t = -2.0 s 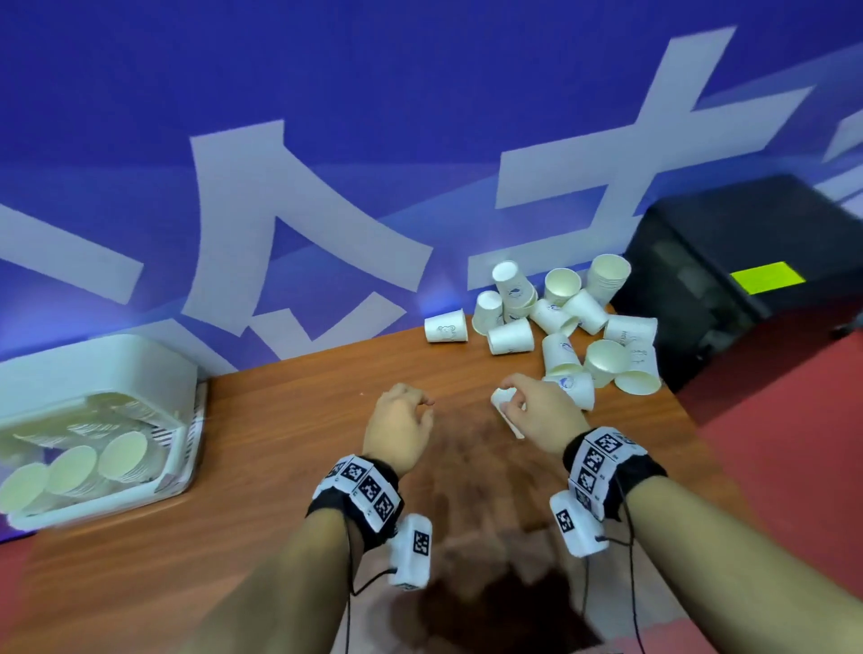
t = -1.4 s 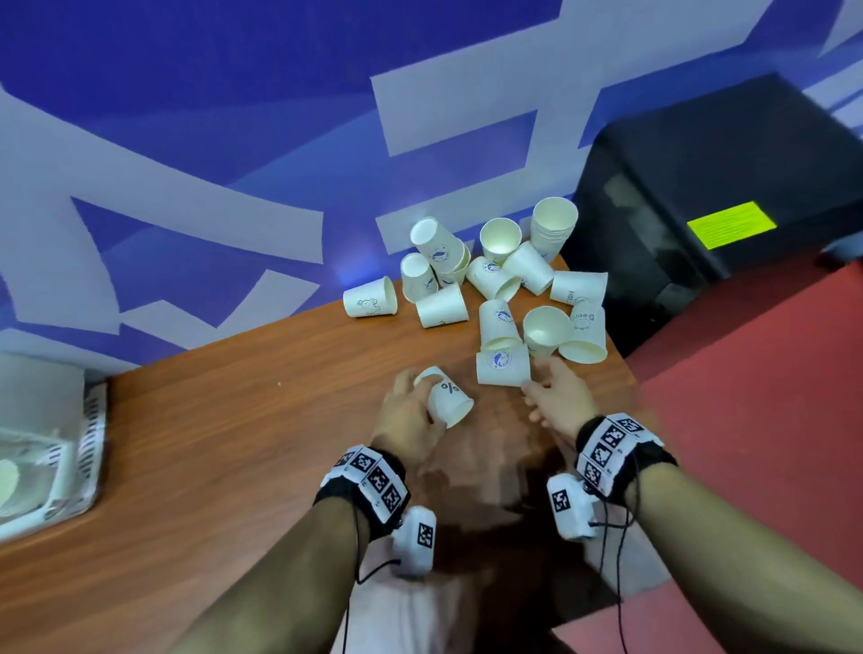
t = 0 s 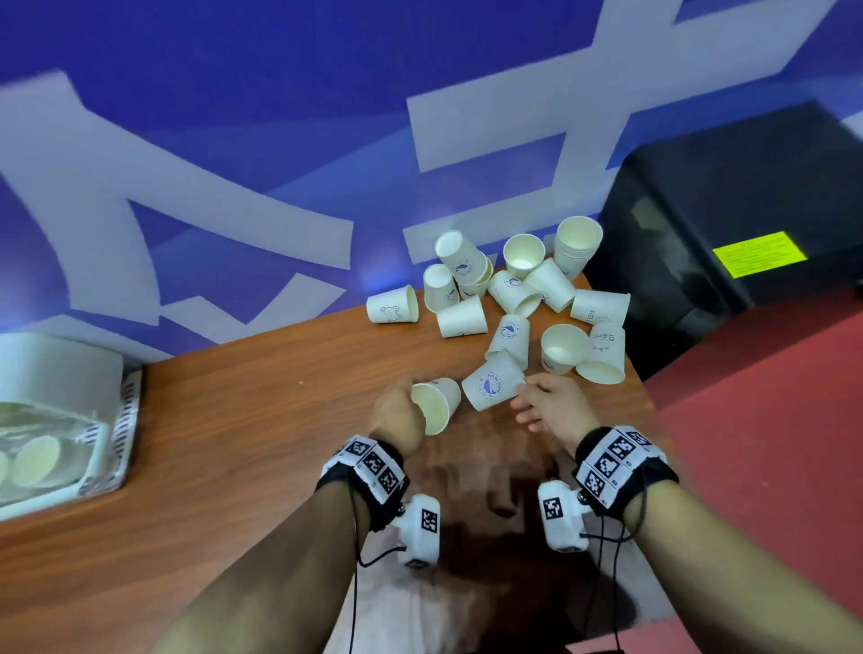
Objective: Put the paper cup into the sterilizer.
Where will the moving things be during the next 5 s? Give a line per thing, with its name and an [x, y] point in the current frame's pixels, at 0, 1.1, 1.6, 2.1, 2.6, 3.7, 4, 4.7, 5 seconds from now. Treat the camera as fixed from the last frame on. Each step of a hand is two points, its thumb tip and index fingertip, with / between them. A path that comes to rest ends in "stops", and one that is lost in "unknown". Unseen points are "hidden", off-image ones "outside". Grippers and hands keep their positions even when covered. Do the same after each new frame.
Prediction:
white paper cup with black print: [436, 403] outside outside outside outside stops
white paper cup with blue logo: [492, 383] outside outside outside outside stops
left hand: [407, 409]/[424, 383] outside outside outside outside [199, 417]/[207, 394] [378, 392]/[382, 372] [523, 395]/[525, 357] [547, 383]/[530, 341]
right hand: [521, 386]/[514, 387] outside outside outside outside [255, 411]/[256, 367] [455, 382]/[458, 341] [571, 382]/[568, 349] [578, 377]/[575, 346]

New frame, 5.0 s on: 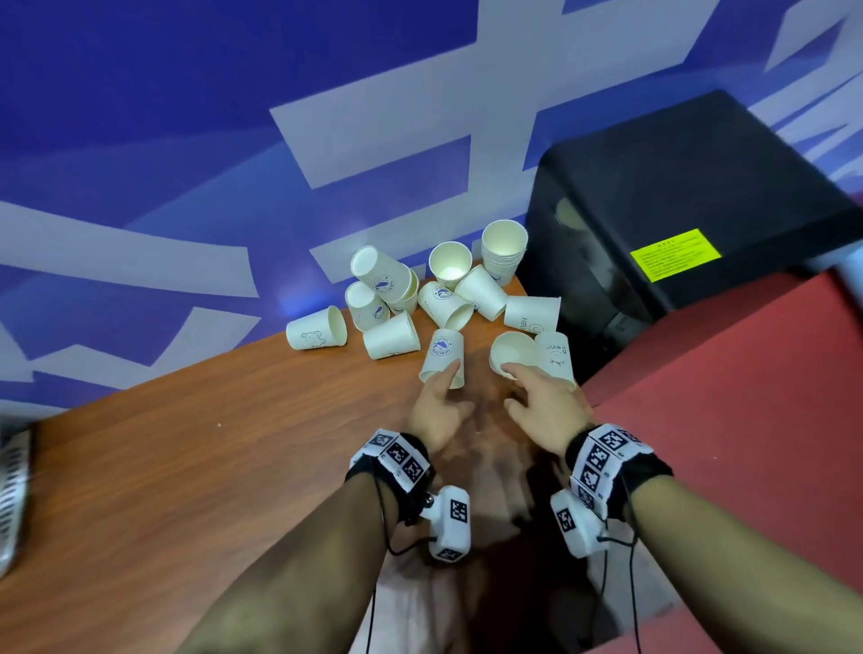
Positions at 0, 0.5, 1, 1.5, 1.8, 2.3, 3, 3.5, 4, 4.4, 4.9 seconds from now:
white paper cup with blue logo: [442, 357] [432, 372] [365, 395] [144, 490] outside outside outside outside outside hidden hidden
white paper cup with blue logo: [514, 355] [501, 356] [432, 338] [193, 421] [25, 494] outside outside outside outside outside outside
left hand: [478, 406]/[460, 360] [444, 400]/[434, 366] [332, 404]/[340, 393] [79, 530]/[65, 500] outside outside outside outside outside outside outside
right hand: [511, 396]/[506, 361] [498, 398]/[495, 363] [434, 390]/[426, 361] [202, 467]/[192, 462] [23, 538]/[14, 546] outside outside outside outside outside outside

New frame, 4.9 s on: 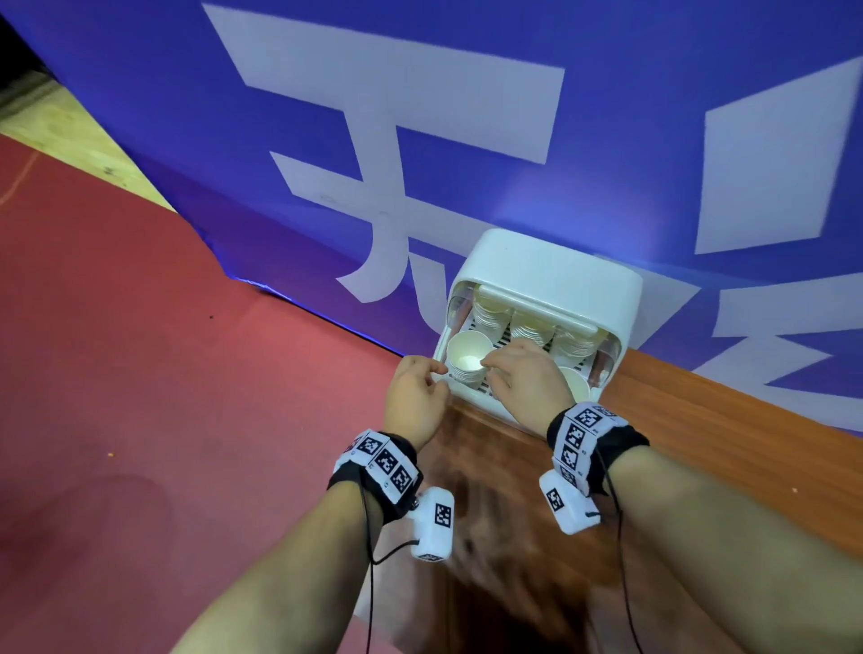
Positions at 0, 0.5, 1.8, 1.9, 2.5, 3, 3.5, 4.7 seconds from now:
white paper cup with HELLO print: outside outside outside outside outside outside outside [834, 555]
left hand: [440, 382]/[446, 372] [595, 405]/[599, 394] outside outside outside outside outside outside
right hand: [491, 375]/[483, 367] [697, 430]/[677, 417] outside outside outside outside outside outside

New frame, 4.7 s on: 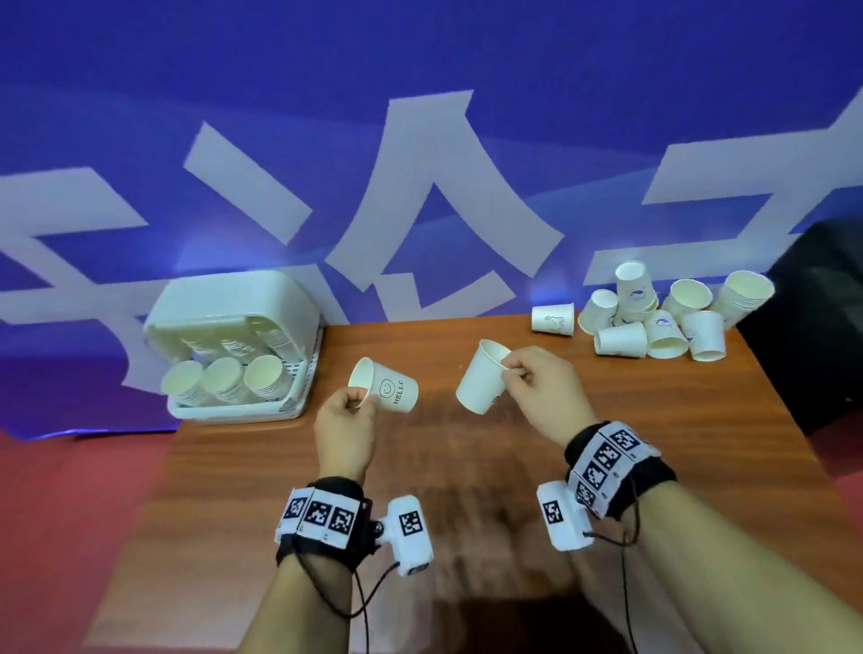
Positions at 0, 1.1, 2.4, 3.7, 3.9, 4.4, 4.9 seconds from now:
white paper cup with black lettering: [484, 376] [215, 367] [203, 359] [218, 379] stops
white paper cup with HELLO print: [384, 386] [119, 396] [178, 380] stops
left hand: [373, 395]/[374, 401] [105, 410]/[110, 405] [171, 396]/[174, 392] [161, 389]/[170, 379] [211, 391]/[219, 381] [452, 403]/[457, 391] [558, 382]/[565, 372]
right hand: [508, 376]/[500, 375] [217, 363]/[218, 368] [183, 378]/[195, 384] [213, 377]/[213, 377] [267, 374]/[265, 370] [545, 406]/[535, 389] [656, 414]/[652, 390]

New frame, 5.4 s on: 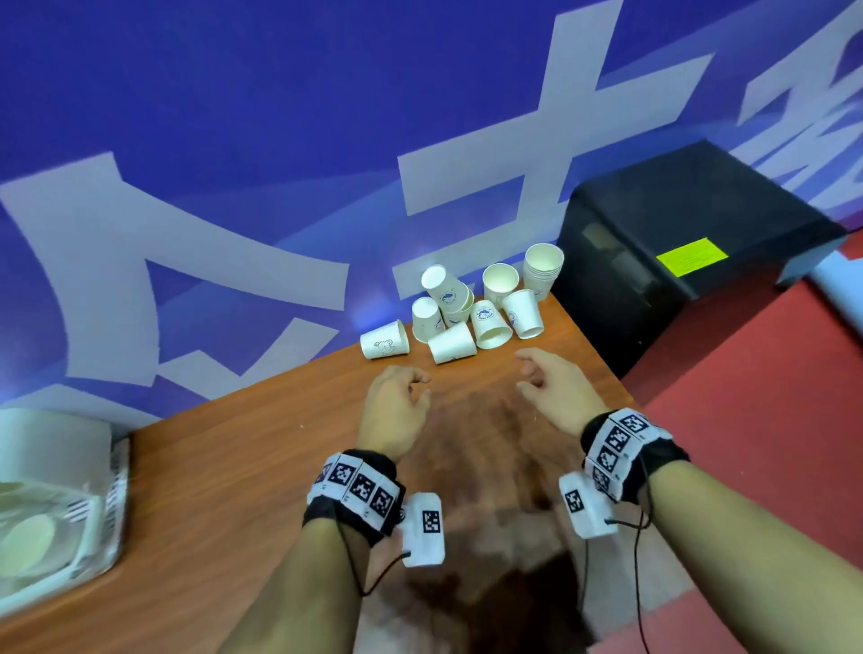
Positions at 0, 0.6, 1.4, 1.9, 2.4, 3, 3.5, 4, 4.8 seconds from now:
white paper cup with blue logo: [444, 289] [444, 289] [453, 289] [446, 297] [426, 295] [286, 435] outside outside outside
white paper cup with blue logo: [489, 325] [489, 325] [499, 331] [504, 334] [496, 335] [336, 443] [92, 643] outside outside
left hand: [425, 389]/[429, 376] [448, 342]/[449, 329] [454, 296]/[462, 267] [437, 303]/[450, 270] [435, 305]/[411, 270] [285, 473]/[241, 409] outside outside outside
right hand: [520, 383]/[514, 355] [502, 333]/[499, 314] [527, 314]/[515, 318] [530, 314]/[524, 317] [524, 312]/[515, 316] [361, 430]/[348, 445] outside outside outside

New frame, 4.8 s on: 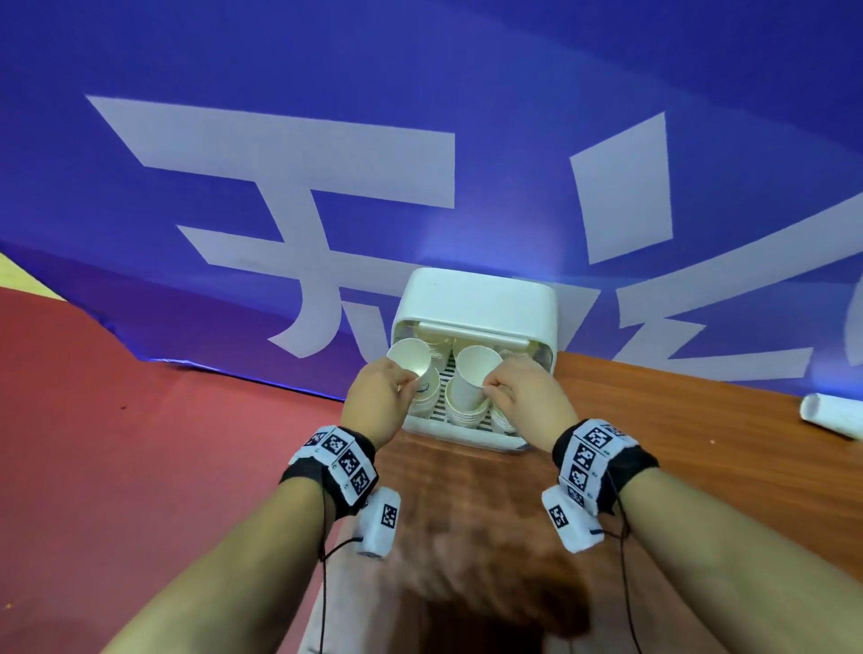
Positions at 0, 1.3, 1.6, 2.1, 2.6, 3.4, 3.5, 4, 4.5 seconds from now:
white paper cup with blue logo: [411, 364] [416, 382] stops
white paper cup with blue logo: [472, 375] hidden [468, 396] stops
white paper cup with black drawing: [833, 414] [833, 414] [833, 414] [833, 414] [833, 414] [852, 415] [852, 426] outside outside
left hand: [418, 382]/[418, 389] [484, 396]/[492, 395] [622, 425]/[624, 424] outside outside outside outside outside outside
right hand: [487, 387]/[488, 396] [535, 403]/[527, 394] [697, 443]/[679, 430] outside outside outside outside outside outside

